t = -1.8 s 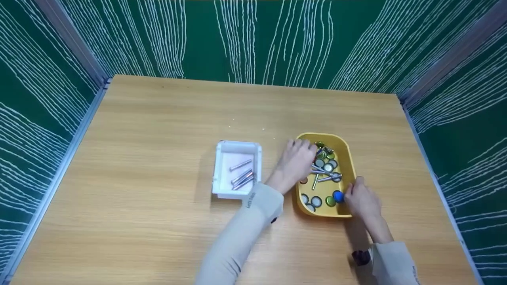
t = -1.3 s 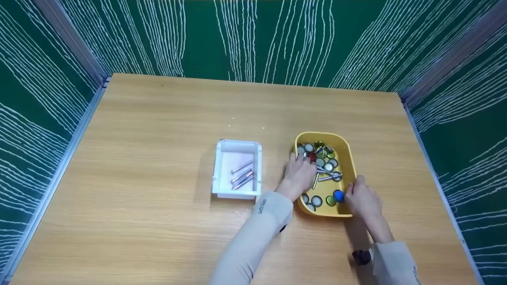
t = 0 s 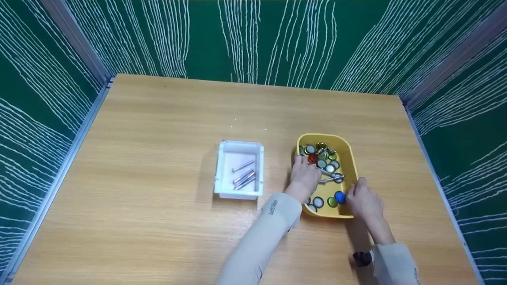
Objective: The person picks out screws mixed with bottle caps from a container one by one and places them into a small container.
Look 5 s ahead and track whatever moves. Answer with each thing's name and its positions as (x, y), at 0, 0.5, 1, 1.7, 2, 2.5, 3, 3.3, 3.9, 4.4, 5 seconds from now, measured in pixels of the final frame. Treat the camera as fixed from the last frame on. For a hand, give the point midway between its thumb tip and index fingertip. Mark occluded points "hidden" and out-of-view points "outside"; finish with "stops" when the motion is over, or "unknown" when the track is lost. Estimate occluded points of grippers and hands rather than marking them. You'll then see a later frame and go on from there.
silver screw: hidden hidden hidden (322, 148) (308, 139) (277, 127) (250, 138) (249, 149) (248, 163) (247, 168) (244, 171)
left hand: (323, 178) (323, 177) (327, 169) (320, 149) (310, 140) (280, 130) (254, 141) (251, 150) (254, 165) (254, 170) (258, 158)

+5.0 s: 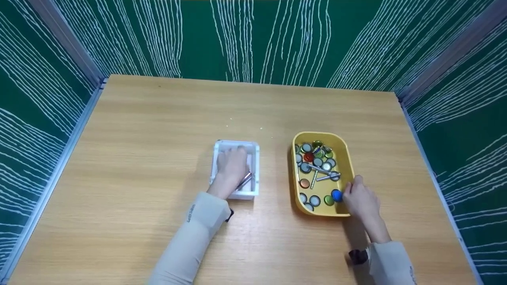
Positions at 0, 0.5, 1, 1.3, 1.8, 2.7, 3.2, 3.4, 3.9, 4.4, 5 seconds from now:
silver screw: (317, 169) (317, 169) (317, 169) (317, 169) hidden hidden hidden (322, 174) (321, 160) (313, 141) (291, 128)
left hand: (254, 157) (301, 141) (323, 161) (321, 170) (323, 170) (322, 178) (321, 175) (323, 173) (323, 160) (312, 142) (294, 130)

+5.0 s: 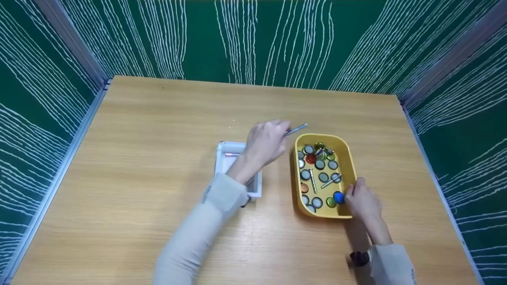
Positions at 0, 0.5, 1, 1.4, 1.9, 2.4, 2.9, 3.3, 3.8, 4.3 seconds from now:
silver screw: (295, 130) (263, 137) (248, 151) (242, 158) (244, 164) (245, 169) (243, 170) stops
left hand: (297, 132) (267, 139) (251, 150) (249, 160) (252, 163) (252, 167) (259, 153) (277, 141) (311, 143) (336, 171)

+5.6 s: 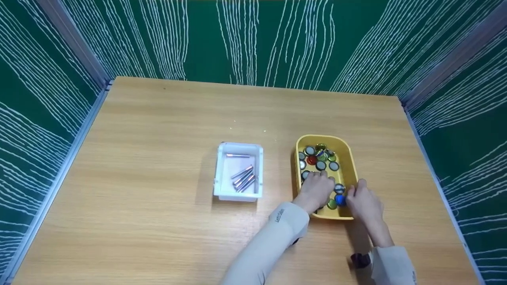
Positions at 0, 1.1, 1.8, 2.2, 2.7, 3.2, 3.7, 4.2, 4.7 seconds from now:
silver screw with wide head: (334, 188) (334, 186) (337, 170) (338, 160) (325, 137) (292, 122) (255, 132) (246, 148) (245, 163)
left hand: (339, 186) (337, 183) (339, 172) (338, 161) (329, 140) (296, 126) (259, 136) (252, 149) (253, 162)

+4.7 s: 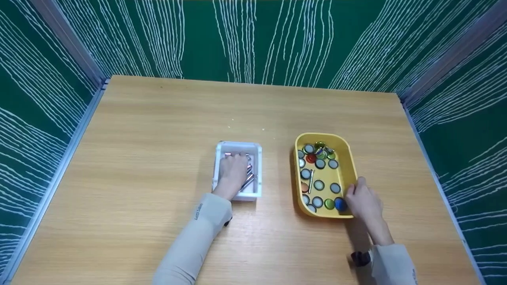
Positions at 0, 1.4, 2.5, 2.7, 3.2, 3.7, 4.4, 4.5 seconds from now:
thin silver screw: (311, 181) (311, 181) hidden hidden (313, 178) (318, 182) (324, 187) (323, 187)
left hand: (252, 160) (262, 140) (326, 181) (326, 183) (323, 188) stops

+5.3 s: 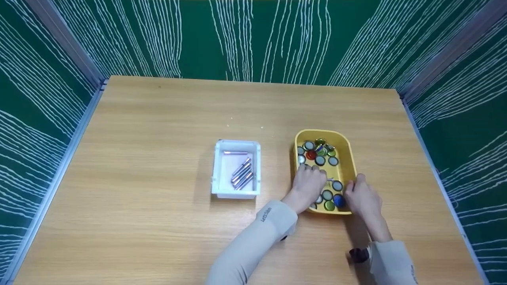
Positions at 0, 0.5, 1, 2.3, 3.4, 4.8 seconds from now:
thin silver screw: (326, 180) (329, 166) (328, 145) (243, 146) (243, 160) (238, 164)
left hand: (330, 177) (329, 166) (329, 149) (248, 149) (250, 162) (287, 138)

